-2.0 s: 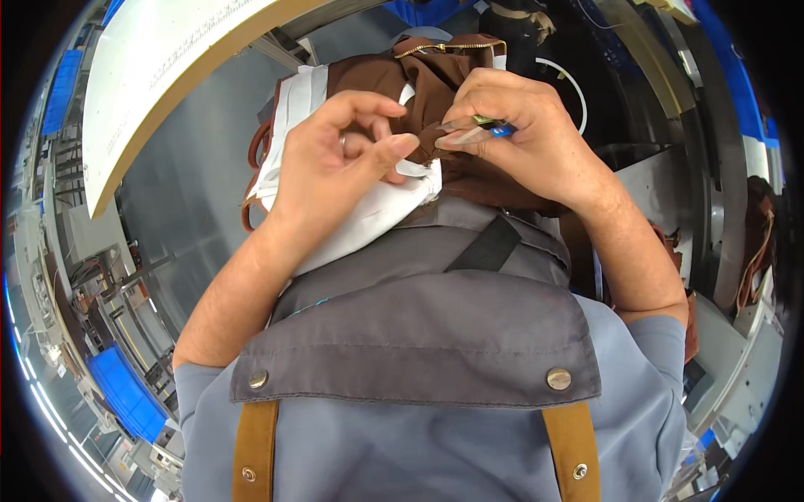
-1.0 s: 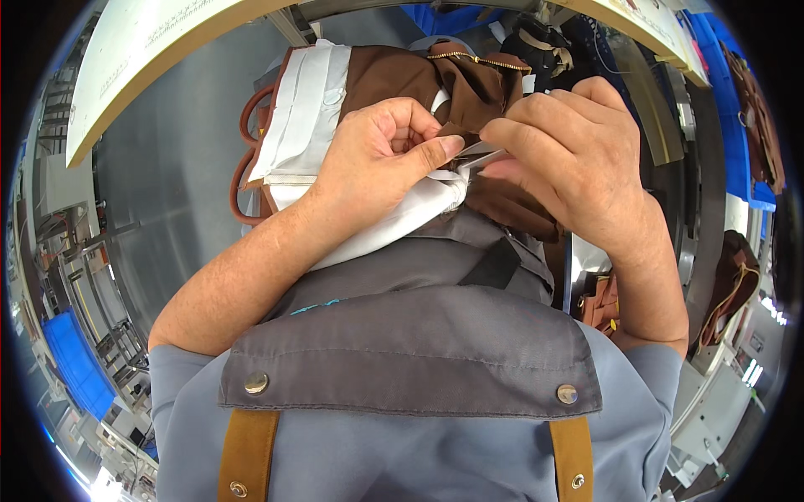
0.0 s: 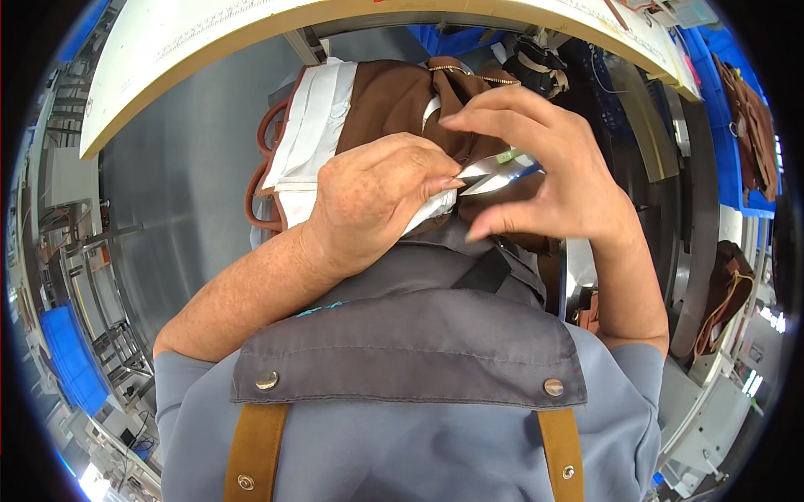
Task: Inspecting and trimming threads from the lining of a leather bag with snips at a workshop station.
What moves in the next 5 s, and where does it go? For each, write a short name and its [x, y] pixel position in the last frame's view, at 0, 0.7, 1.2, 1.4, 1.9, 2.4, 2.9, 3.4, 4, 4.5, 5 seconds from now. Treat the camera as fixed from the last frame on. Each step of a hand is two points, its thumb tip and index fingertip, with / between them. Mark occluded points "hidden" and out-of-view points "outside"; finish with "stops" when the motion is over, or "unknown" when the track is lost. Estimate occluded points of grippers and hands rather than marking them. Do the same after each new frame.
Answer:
metal thread snips with blue handle: [502, 171] [514, 179] [506, 167] [491, 138] [511, 190] [515, 192] [510, 188] [515, 170] [513, 155] [461, 196] [452, 155]
inside-out white and brown leather bag: [352, 144] [365, 147] [366, 135] [366, 130] [368, 147] [371, 145] [387, 149] [388, 123] [381, 124] [376, 119] [380, 137]
brown zippered fabric lining: [471, 113] [483, 128] [492, 126] [482, 127] [477, 135] [484, 145] [496, 137] [507, 149] [498, 152] [491, 133] [493, 122]
left hand: [453, 183]/[443, 170] [427, 176]/[433, 165] [420, 172]/[428, 160] [405, 170]/[413, 160] [405, 201]/[414, 179] [407, 191]/[403, 177] [352, 133]/[361, 124] [449, 178]/[420, 167] [422, 167]/[415, 158] [418, 160]/[413, 159] [430, 133]/[422, 141]
right hand: [471, 203]/[463, 128] [460, 158]/[460, 164] [456, 158]/[452, 152] [457, 174]/[444, 114] [462, 199]/[475, 185] [465, 200]/[477, 188] [463, 181]/[469, 164] [458, 172]/[460, 162] [461, 159]/[462, 154] [463, 203]/[472, 171] [476, 168]/[473, 148]

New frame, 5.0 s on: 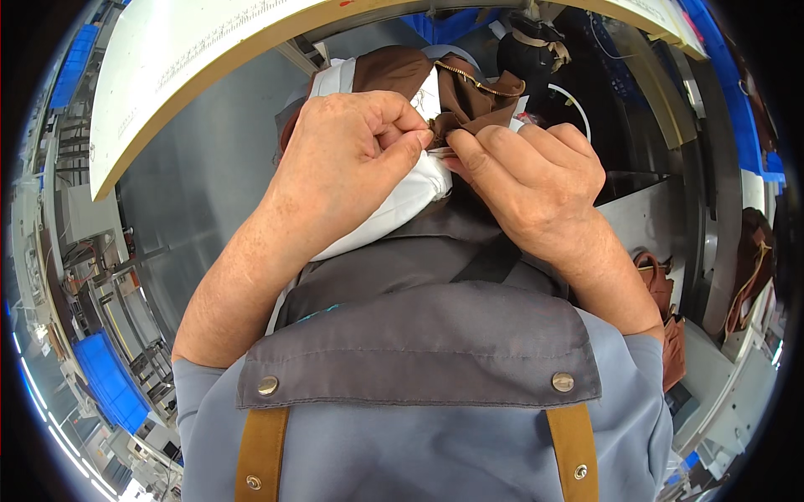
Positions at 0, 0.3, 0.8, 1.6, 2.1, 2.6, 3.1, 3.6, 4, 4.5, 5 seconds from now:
metal thread snips with blue handle: [447, 152] [444, 144] [442, 133] [661, 104] hidden [686, 307] [479, 122] [393, 118] [359, 25] outside outside
inside-out white and brown leather bag: [371, 144] [371, 137] [373, 132] [378, 119] [384, 131] [369, 147] [309, 173] [213, 247] hidden [182, 11] [183, 9]
brown zippered fabric lining: [477, 115] [476, 108] [476, 103] [564, 113] [684, 199] [640, 277] [662, 276] stops
left hand: [421, 133]/[415, 141] [420, 128]/[417, 135] [431, 118]/[424, 127] [412, 139]/[415, 95] [380, 153]/[406, 120] [330, 128]/[343, 128] [168, 230]/[193, 213] [86, 381]/[106, 332] unknown
right hand: [475, 162]/[468, 142] [473, 150]/[468, 133] [469, 140]/[468, 124] [623, 62]/[617, 58] unknown

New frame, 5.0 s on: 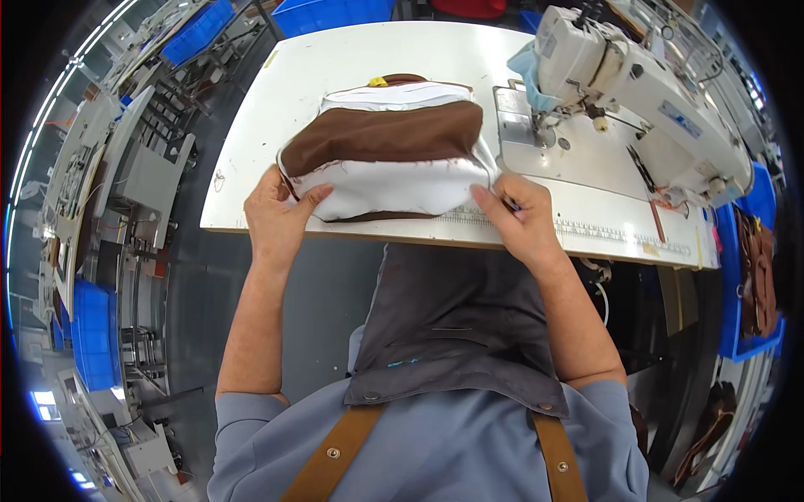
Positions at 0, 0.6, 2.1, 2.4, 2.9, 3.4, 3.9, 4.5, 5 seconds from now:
metal thread snips with blue handle: [509, 201] [503, 202] [684, 386] [605, 276] [611, 263] [687, 280] [542, 209] [521, 197] [525, 179]
inside-out white and brown leather bag: [386, 153] [402, 139] [389, 123] stops
brown zippered fabric lining: [626, 439] [626, 439] [561, 321] [474, 269] [506, 301] [511, 272] [390, 256] [392, 235] [391, 219]
left hand: [336, 180]/[311, 164] [391, 140]/[385, 130] [576, 377]/[604, 323] [490, 325]/[481, 311] [485, 269]/[489, 231] [381, 279]/[407, 258] [291, 211]/[281, 202] [298, 189]/[286, 188] [291, 159]/[281, 161]
right hand: [473, 195]/[499, 212] [475, 194]/[478, 202] [652, 367]/[660, 356] [577, 283]/[575, 244] [554, 261]/[549, 257] [643, 255]/[636, 250] [502, 195]/[496, 191] [484, 187]/[485, 177] [486, 170]/[501, 174]

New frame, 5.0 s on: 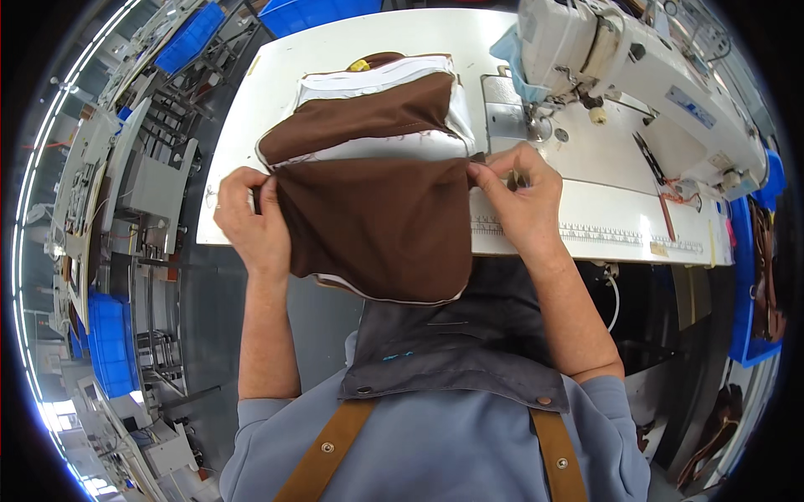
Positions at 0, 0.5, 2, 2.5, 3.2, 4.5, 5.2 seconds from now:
metal thread snips with blue handle: [515, 179] [512, 178] [523, 160] [550, 218] [421, 356] [548, 204] [525, 183]
brown zippered fabric lining: [374, 228] [386, 232] [396, 238] [354, 304] [346, 355] [398, 250] [365, 246]
left hand: [269, 176]/[260, 179] [307, 163]/[293, 140] [310, 235]/[278, 200] [268, 289]/[256, 280] [358, 327]/[387, 291] [317, 250]/[308, 236] [253, 207]/[255, 200]
right hand: [471, 171]/[488, 174] [473, 173]/[479, 162] [485, 160]/[486, 157] [467, 215]/[478, 174] [358, 346]/[355, 343] [506, 201]/[493, 191] [488, 180]/[484, 174]

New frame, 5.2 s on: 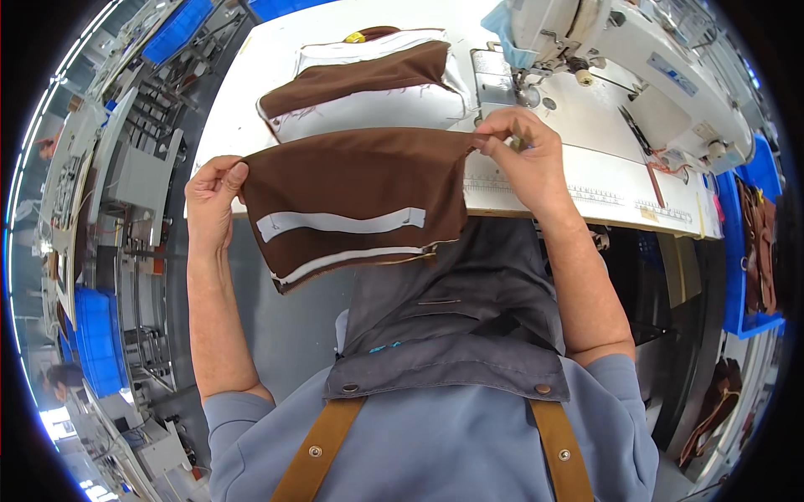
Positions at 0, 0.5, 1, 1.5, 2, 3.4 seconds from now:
metal thread snips with blue handle: [518, 142] [506, 124] [509, 122] [513, 111] [519, 104] hidden
brown zippered fabric lining: [358, 203] [361, 184] [392, 197] [419, 186] [411, 182] [144, 109]
left hand: [244, 168]/[246, 162] [262, 138]/[255, 141] [454, 146]/[452, 91] [462, 126]/[472, 97] [458, 127]/[466, 98] [103, 41]/[124, 9]
right hand: [481, 139]/[477, 133] [468, 127]/[465, 121] [475, 125]/[476, 116] [480, 119]/[484, 116] [482, 119]/[483, 110] [152, 12]/[144, 16]

